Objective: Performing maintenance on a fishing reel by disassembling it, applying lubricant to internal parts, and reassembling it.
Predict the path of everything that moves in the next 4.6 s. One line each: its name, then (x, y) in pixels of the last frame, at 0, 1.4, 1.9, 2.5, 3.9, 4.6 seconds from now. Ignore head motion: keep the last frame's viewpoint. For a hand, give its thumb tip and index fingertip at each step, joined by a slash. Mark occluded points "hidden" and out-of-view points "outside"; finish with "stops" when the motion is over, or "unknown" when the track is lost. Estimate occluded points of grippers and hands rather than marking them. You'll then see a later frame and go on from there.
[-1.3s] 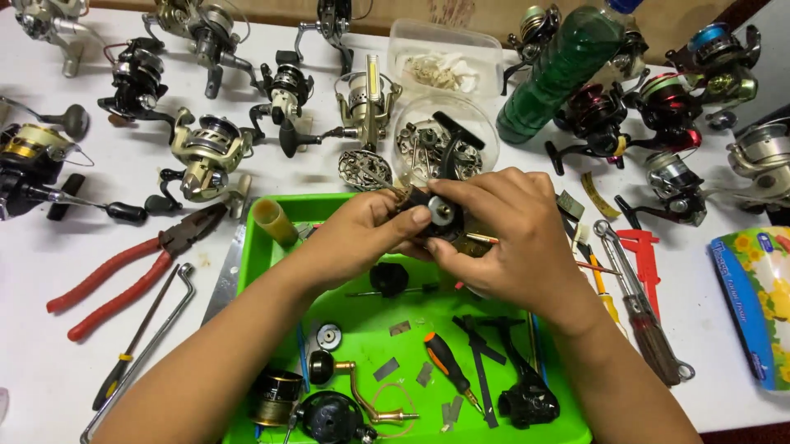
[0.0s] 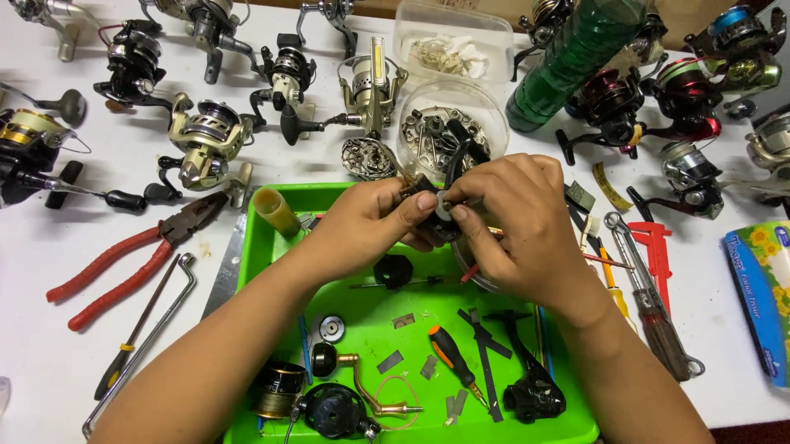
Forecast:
left hand: (431, 201)/(426, 228) (442, 222)/(428, 243) (443, 220)/(433, 245) (441, 219)/(427, 241) (452, 239)/(454, 165) (451, 233)/(446, 193)
right hand: (455, 207)/(453, 199) (457, 228)/(465, 201) (459, 228)/(464, 197) (452, 226)/(456, 205) (456, 220)/(460, 189) (459, 212)/(467, 188)

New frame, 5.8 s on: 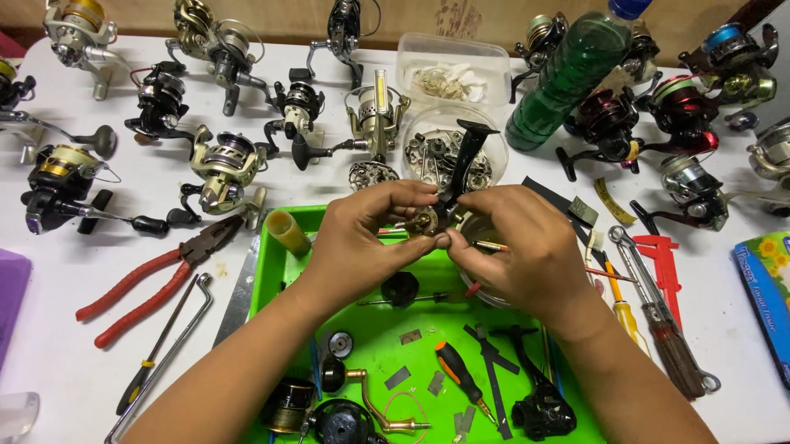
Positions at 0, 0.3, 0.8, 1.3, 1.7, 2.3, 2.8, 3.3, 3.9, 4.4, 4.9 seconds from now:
black fishing reel body: (444, 207) (442, 205) (437, 204) (439, 207) (438, 212) (447, 202) (436, 208) (437, 206) (452, 216) (453, 226) (452, 223)
left hand: (443, 240)/(433, 207) (440, 238)/(428, 205) (438, 234)/(426, 198) (421, 209)/(415, 194) (418, 202)/(405, 208) (437, 247)/(436, 185) (445, 257)/(442, 178) (448, 255)/(445, 173) (433, 238)/(426, 211) (438, 241)/(422, 236) (425, 239)/(428, 208)
right hand: (448, 229)/(461, 201) (450, 225)/(453, 202) (446, 226)/(450, 202) (444, 225)/(453, 199) (447, 230)/(443, 203) (469, 215)/(471, 198) (450, 231)/(459, 210) (449, 242)/(446, 184) (454, 257)/(440, 195) (448, 271)/(442, 203) (443, 264)/(442, 199)

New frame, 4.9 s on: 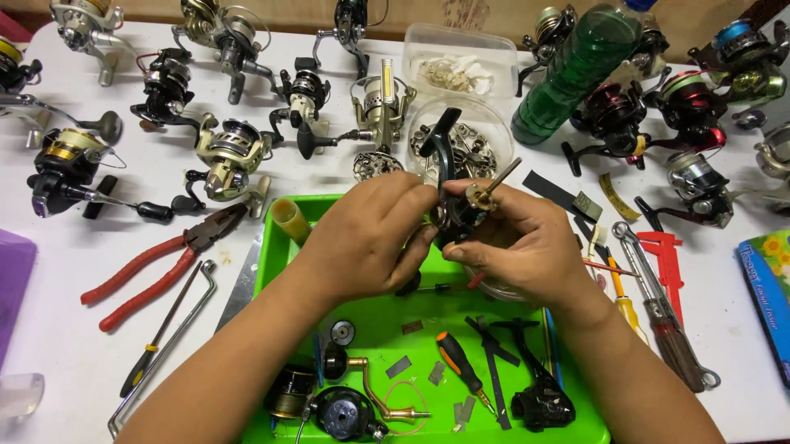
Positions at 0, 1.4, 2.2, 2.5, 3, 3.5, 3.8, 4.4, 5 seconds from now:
black fishing reel body: (458, 212) (454, 217) (448, 219) (449, 214) (437, 219) (443, 222) (450, 218) (445, 220) (496, 190)
left hand: (431, 227)/(434, 197) (429, 234)/(415, 226) (427, 233)/(419, 215) (426, 232)/(430, 203) (418, 228)/(410, 205) (425, 235)/(422, 207) (430, 240)/(429, 203) (420, 226)/(398, 228) (409, 193)/(431, 210)
right hand: (448, 254)/(448, 189) (442, 262)/(445, 198) (436, 262)/(443, 188) (431, 255)/(444, 184) (424, 254)/(437, 183) (434, 258)/(437, 185) (439, 256)/(437, 197) (438, 259)/(439, 209) (489, 235)/(488, 157)

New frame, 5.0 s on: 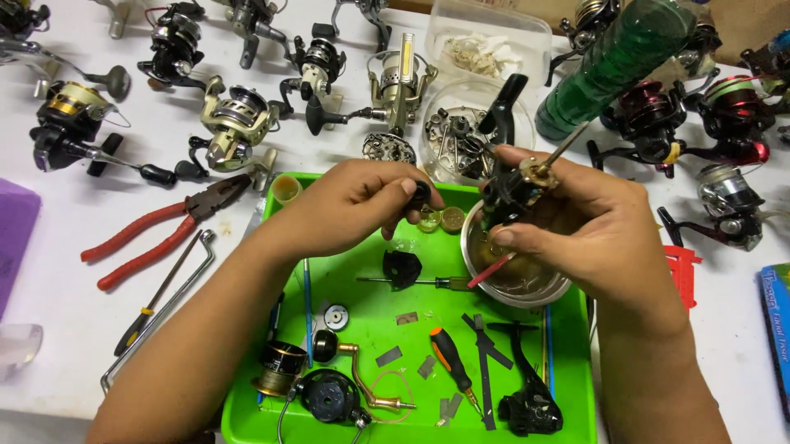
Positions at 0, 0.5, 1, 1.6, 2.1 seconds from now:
black fishing reel body: (509, 191) (518, 191) (502, 189) (463, 187) (459, 208)
small round black reel cap: (420, 192) (339, 276) (340, 283) stops
left hand: (415, 185)/(437, 204) (334, 270)/(337, 276) (447, 205)/(452, 142) (460, 201)/(493, 145) (458, 218)/(491, 173)
right hand: (495, 238)/(504, 154) (502, 237)/(513, 153) (484, 237)/(499, 165) (464, 224)/(482, 171) (474, 228)/(474, 198)

